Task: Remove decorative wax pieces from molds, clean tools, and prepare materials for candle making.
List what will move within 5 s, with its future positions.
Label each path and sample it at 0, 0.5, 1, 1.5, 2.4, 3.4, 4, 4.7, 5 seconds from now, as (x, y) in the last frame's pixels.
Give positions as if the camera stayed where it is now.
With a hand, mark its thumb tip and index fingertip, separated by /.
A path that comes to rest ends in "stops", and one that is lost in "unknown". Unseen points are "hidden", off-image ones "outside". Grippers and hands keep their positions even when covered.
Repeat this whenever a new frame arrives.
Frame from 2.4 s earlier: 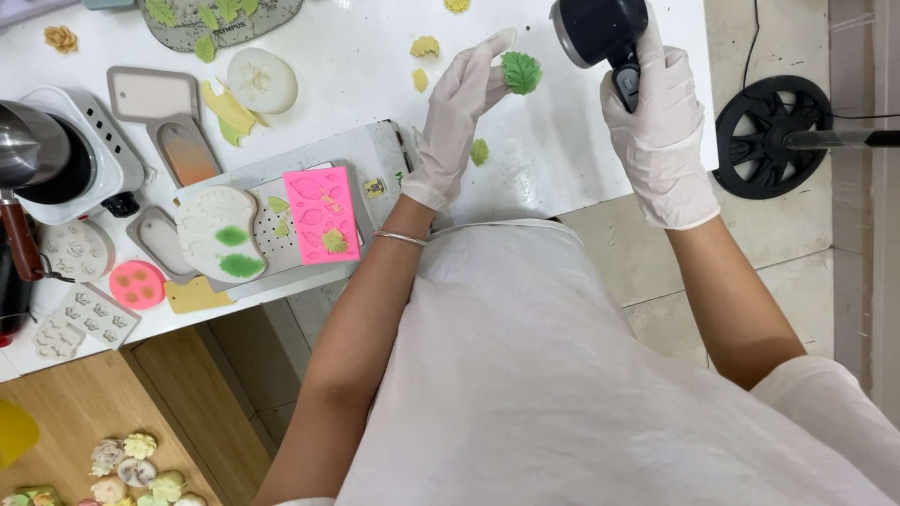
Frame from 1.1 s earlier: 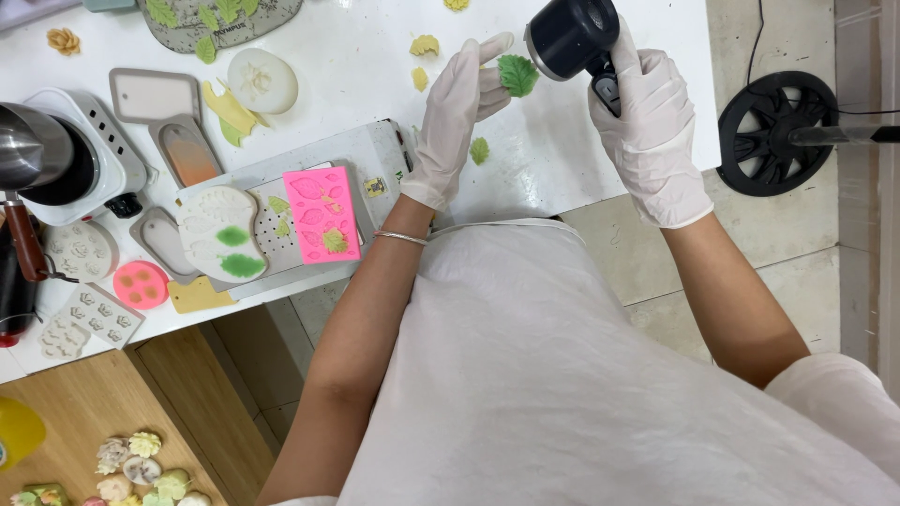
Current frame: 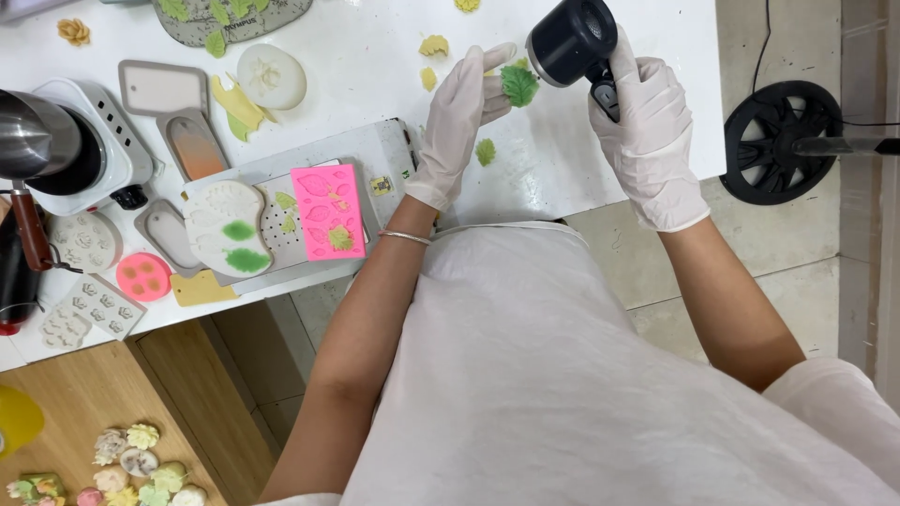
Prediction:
black handheld fan: (586, 58) (585, 67) (565, 87) (565, 89) (553, 87) stops
green wax leaf: (519, 84) (522, 98) (510, 109) (506, 106) (507, 107) (511, 104) (515, 106) (512, 105) (507, 100)
left hand: (472, 55)/(509, 47) (494, 80)/(508, 73) (482, 92)/(494, 94) (476, 81)/(490, 87) (488, 79)/(488, 86) (494, 88)/(495, 81) (490, 111)/(495, 71) (471, 83)/(491, 80) (453, 78)/(490, 76)
right hand: (607, 92)/(616, 31) (600, 101)/(609, 40) (586, 122)/(592, 65) (584, 128)/(590, 70) (572, 125)/(580, 69) (576, 128)/(583, 69) (581, 126)/(585, 62) (578, 124)/(581, 65) (572, 121)/(580, 68)

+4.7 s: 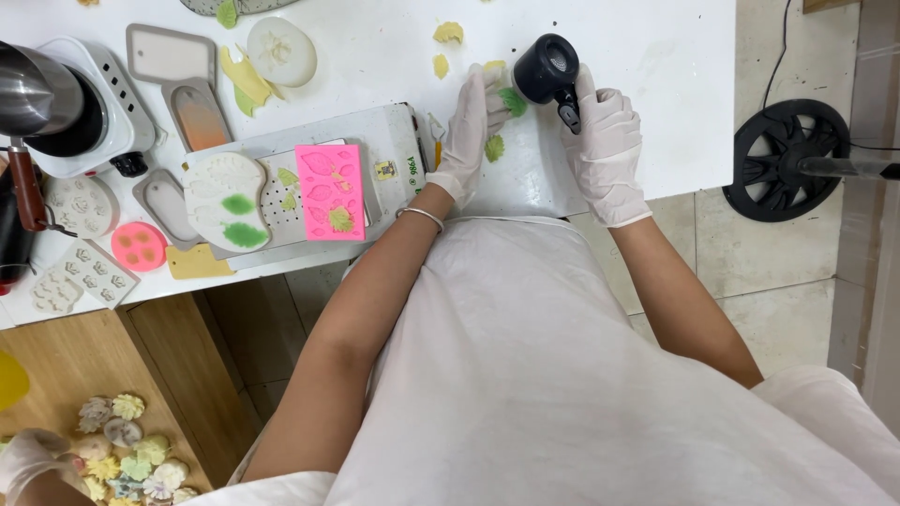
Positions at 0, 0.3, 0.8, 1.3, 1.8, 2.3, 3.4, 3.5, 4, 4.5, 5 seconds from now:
green wax leaf: (513, 101) (510, 96) (506, 98) (508, 99) (507, 101) (508, 105) (514, 107) (516, 104) (511, 106) (499, 102) (461, 108)
left hand: (474, 75)/(495, 75) (456, 69)/(495, 72) (458, 71)/(486, 81) (464, 72)/(485, 79) (487, 111)/(489, 66) (490, 106)/(489, 67) (492, 112)/(496, 71) (492, 111)/(496, 70) (488, 111)/(492, 72) (464, 76)/(484, 82) (447, 71)/(493, 77)
right hand: (578, 125)/(583, 64) (572, 122)/(582, 67) (574, 137)/(585, 76) (571, 134)/(585, 76) (572, 136)/(584, 77) (573, 133)/(581, 76) (570, 126)/(582, 70) (570, 125)/(582, 69) (570, 129)/(581, 72) (567, 129)/(575, 77) (561, 128)/(568, 75)

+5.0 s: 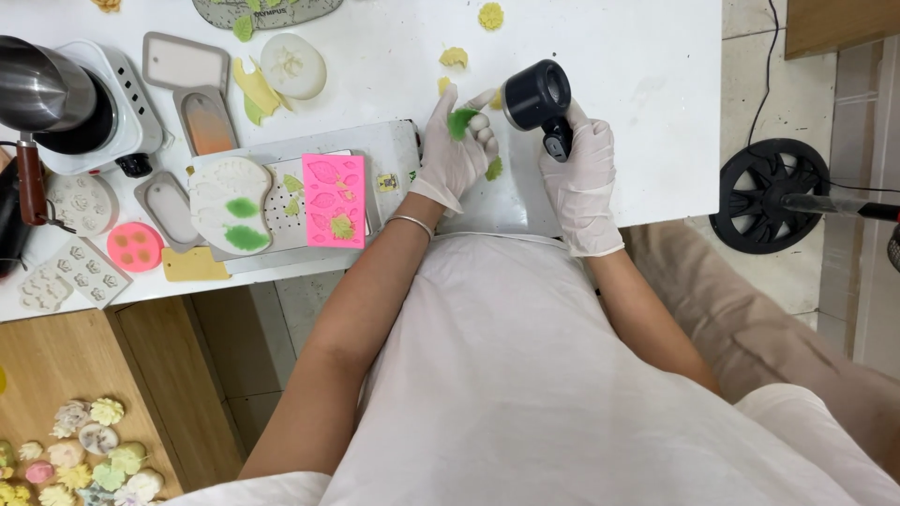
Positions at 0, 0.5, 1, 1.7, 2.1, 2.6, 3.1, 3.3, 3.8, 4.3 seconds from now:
black handheld fan: (546, 108) (534, 110) (542, 116) (547, 117) (550, 116) (552, 113) (547, 117) (541, 122) (528, 124) (532, 126)
green wax leaf: (460, 122) (466, 121) (474, 118) (489, 125) (497, 135) (500, 134) (495, 135) (495, 135) hidden hidden
left hand: (447, 86)/(491, 95) (451, 90)/(495, 92) (455, 90)/(493, 94) (477, 89)/(492, 94) (494, 102)/(498, 99) (500, 104)/(501, 99) (492, 94)/(481, 81) (483, 85)/(476, 72) (494, 96)/(484, 75) (501, 88)/(481, 77)
right hand: (555, 145)/(562, 95) (548, 144)/(558, 94) (553, 150)/(565, 101) (552, 150)/(569, 103) (549, 147)/(572, 103) (560, 151)/(574, 99) (550, 147)/(568, 102) (539, 146)/(563, 106) (530, 151)/(550, 113) (535, 154)/(552, 116)

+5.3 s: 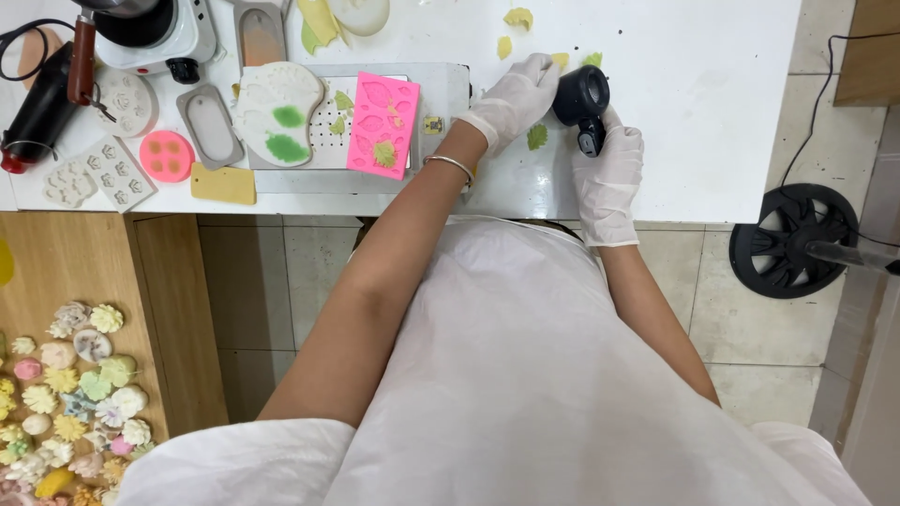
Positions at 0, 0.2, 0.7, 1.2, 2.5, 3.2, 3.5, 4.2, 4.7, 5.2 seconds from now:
black handheld fan: (585, 108) (583, 108) (582, 108) (582, 105) (579, 105) (592, 105) (638, 134) (615, 173) (619, 140) (570, 156)
green wax leaf: (287, 148) (287, 148) (287, 148) (287, 148) (287, 148) (287, 148) (287, 148) (287, 148) (284, 154) (242, 137)
white silicone leaf mold: (277, 112) (277, 112) (277, 112) (277, 112) (277, 112) (277, 112) (277, 112) (307, 113) (300, 120) (263, 104)
left hand: (556, 75)/(549, 59) (536, 79)/(539, 65) (522, 91)/(540, 69) (534, 95)/(537, 77) (523, 94)/(529, 56) (427, 169)/(432, 164) (216, 130)/(231, 139) (268, 101)/(263, 119) (267, 119)/(262, 130) (218, 105)/(238, 116)
right hand: (579, 134)/(600, 102) (580, 133)/(601, 101) (582, 136)/(600, 100) (581, 131)/(600, 98) (578, 131)/(594, 97) (588, 142)/(601, 104) (644, 155)/(635, 146) (581, 198)/(611, 184) (588, 163)/(611, 162) (573, 145)/(622, 132)

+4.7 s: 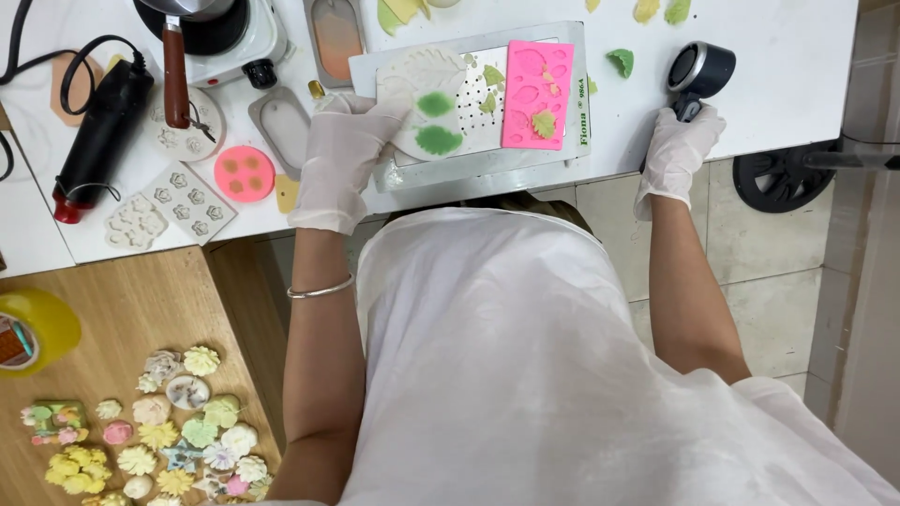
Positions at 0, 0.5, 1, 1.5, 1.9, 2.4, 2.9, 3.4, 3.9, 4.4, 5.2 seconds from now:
black handheld fan: (695, 84) (672, 102) stops
green wax leaf: (439, 139) (430, 123) (451, 94) (442, 113) (432, 117) (407, 107) (408, 97) (401, 90) (404, 79) (426, 85) (422, 96)
white silicone leaf mold: (420, 100) (406, 85) (403, 65) (394, 79) (384, 89) (364, 86) (364, 82) (362, 81) (372, 81) (380, 84) (375, 91)
left hand: (399, 102)/(382, 116) (379, 90)/(382, 102) (409, 103)/(392, 73) (403, 133)/(393, 120) (398, 144)/(388, 130) (381, 142)/(366, 126) (381, 136)/(365, 119) (383, 131)/(366, 115) (384, 128)/(368, 117) (391, 125)/(375, 114) (379, 135)/(365, 126)
right hand: (664, 112)/(687, 108) (697, 92)/(760, 72) (441, 124)/(471, 53) (435, 146)/(450, 73) (428, 148)/(440, 84) (410, 140)/(419, 79) (414, 130)/(422, 78) (415, 112)/(410, 70) (427, 85)/(418, 73) (453, 68)/(434, 64) (464, 60)/(437, 66)

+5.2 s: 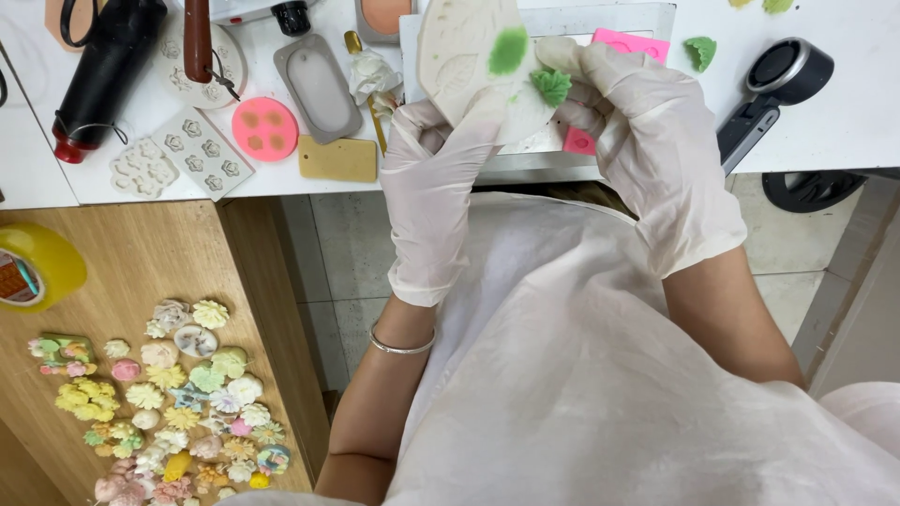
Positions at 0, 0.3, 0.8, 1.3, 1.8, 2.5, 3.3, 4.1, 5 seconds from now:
black handheld fan: (766, 103) (766, 103) (766, 103) (766, 103) (766, 103) (766, 103) (777, 89) (859, 57) (826, 58)
green wax leaf: (550, 86) (541, 80) (557, 81) (624, 48) (799, 49) (861, 97) (787, 78) (818, 20) (802, 30)
white silicone leaf mold: (481, 65) (478, 64) (483, 69) (479, 68) (490, 76) (453, 73) stops
left hand: (485, 122)/(465, 106) (483, 120)/(463, 105) (488, 123)/(466, 110) (477, 113)/(460, 103) (497, 95)/(481, 82) (592, 34)/(576, 54) (813, 56)/(784, 42) (829, 28)/(823, 1) (810, 40)/(806, 16)
right hand: (606, 48)/(564, 47) (566, 77)/(552, 55) (571, 82)/(544, 61) (669, 37)/(607, 38) (848, 44)/(788, 41) outside/(856, 92) (839, 72)/(816, 96) (878, 85)/outside (840, 94)/(872, 69)

